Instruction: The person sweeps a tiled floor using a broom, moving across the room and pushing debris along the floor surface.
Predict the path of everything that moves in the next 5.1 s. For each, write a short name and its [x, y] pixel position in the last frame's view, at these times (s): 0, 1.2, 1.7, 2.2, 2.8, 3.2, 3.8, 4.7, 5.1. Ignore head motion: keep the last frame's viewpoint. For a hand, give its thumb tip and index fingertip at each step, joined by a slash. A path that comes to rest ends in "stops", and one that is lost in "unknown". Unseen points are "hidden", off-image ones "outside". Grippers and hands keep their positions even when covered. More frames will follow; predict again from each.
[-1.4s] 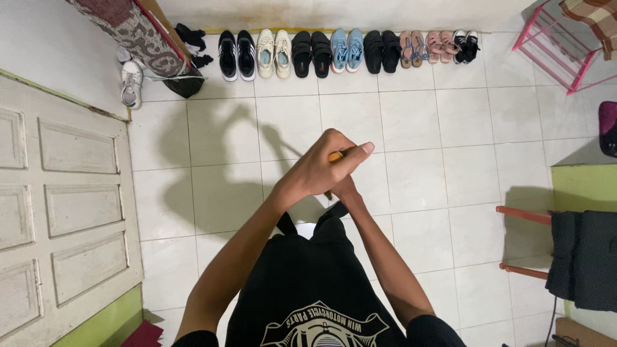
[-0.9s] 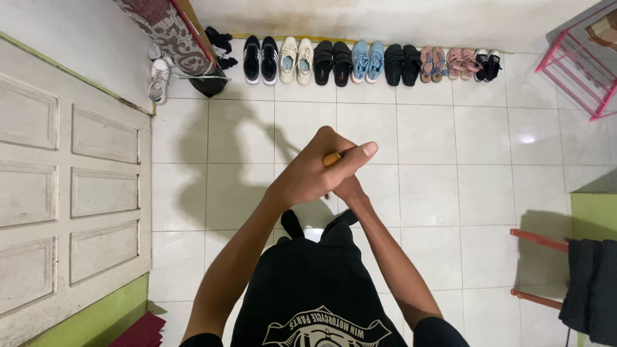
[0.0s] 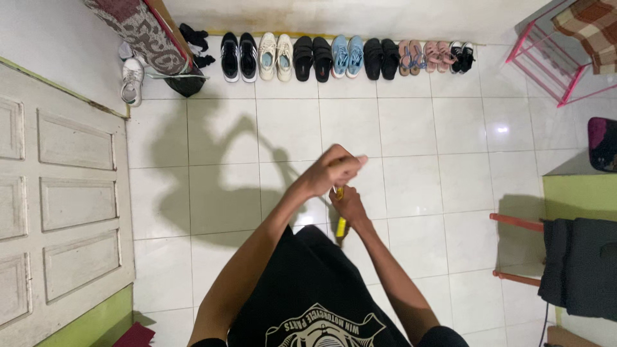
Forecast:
yellow broom: [339, 196] [315, 160] [332, 155] [254, 173] [302, 138] [319, 138] [306, 207] [297, 239] [309, 239]
left hand: [365, 163]/[334, 178] [334, 148]/[305, 181] [322, 143]/[307, 173] [257, 156]/[247, 196] [269, 151]/[269, 179] [306, 163]/[316, 180] [304, 238]/[318, 263] [288, 290]/[307, 309] [309, 304]/[329, 316]
right hand: [332, 195]/[337, 196] [317, 164]/[320, 164] [320, 162]/[322, 166] [264, 167]/[268, 168] [304, 141]/[301, 137] [316, 141]/[310, 138] [296, 196]/[291, 195] [287, 222]/[286, 219] [299, 217]/[298, 212]

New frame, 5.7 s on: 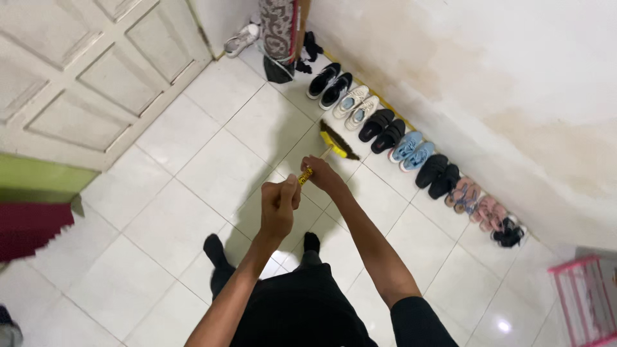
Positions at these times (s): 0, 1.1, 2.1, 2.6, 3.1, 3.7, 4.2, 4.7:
yellow broom: [308, 173] [247, 178] [330, 263] [291, 213] [263, 176] [206, 125] [132, 76] [202, 155]
left hand: [292, 177]/[287, 207] [209, 143]/[183, 179] [345, 251]/[313, 255] [320, 224]/[270, 224] [252, 133]/[219, 142] [197, 104]/[162, 114] [96, 40]/[57, 59] [130, 81]/[140, 99]
right hand: [305, 171]/[305, 168] [244, 181]/[250, 179] [321, 255]/[324, 256] [281, 204]/[284, 209] [270, 188]/[270, 191] [213, 134]/[215, 130] [139, 90]/[136, 96] [227, 172]/[233, 171]

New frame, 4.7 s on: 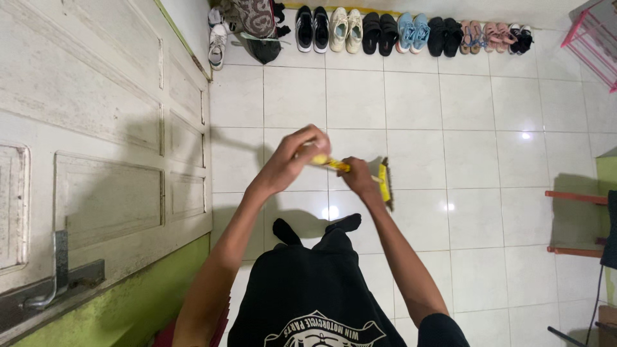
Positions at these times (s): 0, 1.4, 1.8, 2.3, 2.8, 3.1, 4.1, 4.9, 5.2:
yellow broom: [344, 168] [277, 174] [224, 194] [151, 146] [167, 125] [205, 102] [133, 48] [315, 154] [363, 193]
left hand: [321, 146]/[318, 156] [283, 145]/[279, 142] [199, 145]/[189, 175] [122, 126]/[121, 167] [81, 42]/[97, 104] [88, 23]/[119, 77] outside [297, 110]/[287, 119] [365, 160]/[351, 165]
right hand: [338, 171]/[340, 167] [260, 163]/[264, 160] [215, 174]/[213, 164] [151, 165]/[156, 158] [177, 138]/[181, 135] [218, 114]/[225, 102] [154, 88]/[155, 76] [317, 173]/[321, 169] [358, 205]/[361, 200]

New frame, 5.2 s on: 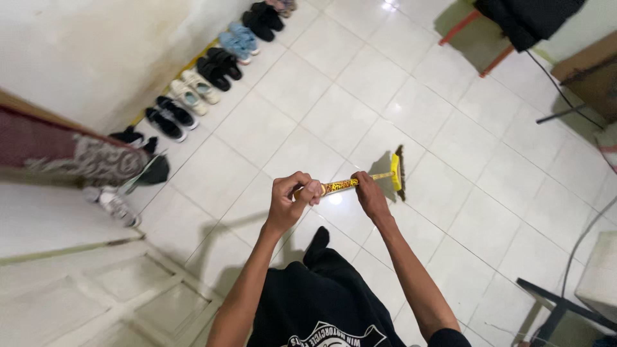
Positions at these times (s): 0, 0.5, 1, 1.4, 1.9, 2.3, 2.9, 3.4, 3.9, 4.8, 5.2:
yellow broom: [347, 184] [411, 145] [452, 105] [511, 92] [594, 93] outside outside outside outside outside outside
left hand: [316, 181]/[312, 194] [386, 124]/[377, 140] [432, 63]/[422, 76] [505, 34]/[485, 53] [592, 28]/[576, 51] outside outside outside outside outside outside
right hand: [356, 185]/[353, 179] [405, 157]/[405, 149] [439, 128]/[441, 120] [493, 120]/[497, 111] [562, 118]/[563, 112] outside outside outside outside outside outside

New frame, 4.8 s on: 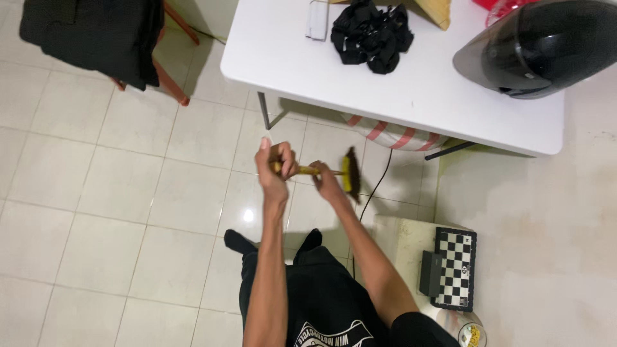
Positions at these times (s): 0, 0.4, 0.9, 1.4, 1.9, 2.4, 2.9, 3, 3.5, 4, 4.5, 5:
yellow broom: [310, 171] [307, 181] [341, 174] [329, 220] [351, 200] [363, 185] [361, 225] [369, 226] [385, 197] [356, 238] [379, 217] [352, 243]
left hand: [261, 142]/[280, 171] [232, 165]/[260, 194] [320, 150]/[319, 183] [312, 186]/[320, 227] [320, 185]/[326, 222] [348, 188]/[348, 225] [362, 213]/[363, 256] [372, 214]/[370, 258] [385, 186]/[378, 224] [411, 187]/[383, 228] [403, 187]/[376, 229] [399, 199]/[364, 236]
right hand: [314, 174]/[312, 166] [314, 182]/[314, 174] [344, 176]/[341, 167] [318, 202]/[317, 199] [355, 197]/[351, 189] [354, 193]/[348, 192] [343, 209]/[346, 206] [356, 210]/[356, 207] [365, 204]/[365, 197] [344, 207]/[345, 208] [358, 206]/[359, 201] [334, 216]/[338, 214]

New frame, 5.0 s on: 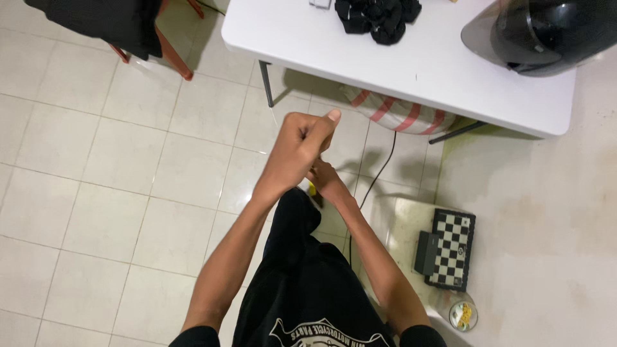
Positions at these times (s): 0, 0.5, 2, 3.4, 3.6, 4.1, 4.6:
yellow broom: [312, 183] [325, 148] [289, 209] [291, 183] [302, 187] [327, 189] [290, 191]
left hand: [335, 113]/[307, 152] [306, 151]/[301, 188] [249, 201]/[258, 234] [327, 168]/[295, 195] [332, 160]/[300, 192] [328, 167]/[310, 195] [302, 192]/[272, 222]
right hand: [305, 169]/[309, 168] [323, 156]/[319, 147] [287, 200]/[294, 197] [292, 181]/[289, 175] [302, 184]/[303, 176] [331, 190]/[327, 182] [275, 194]/[275, 183]

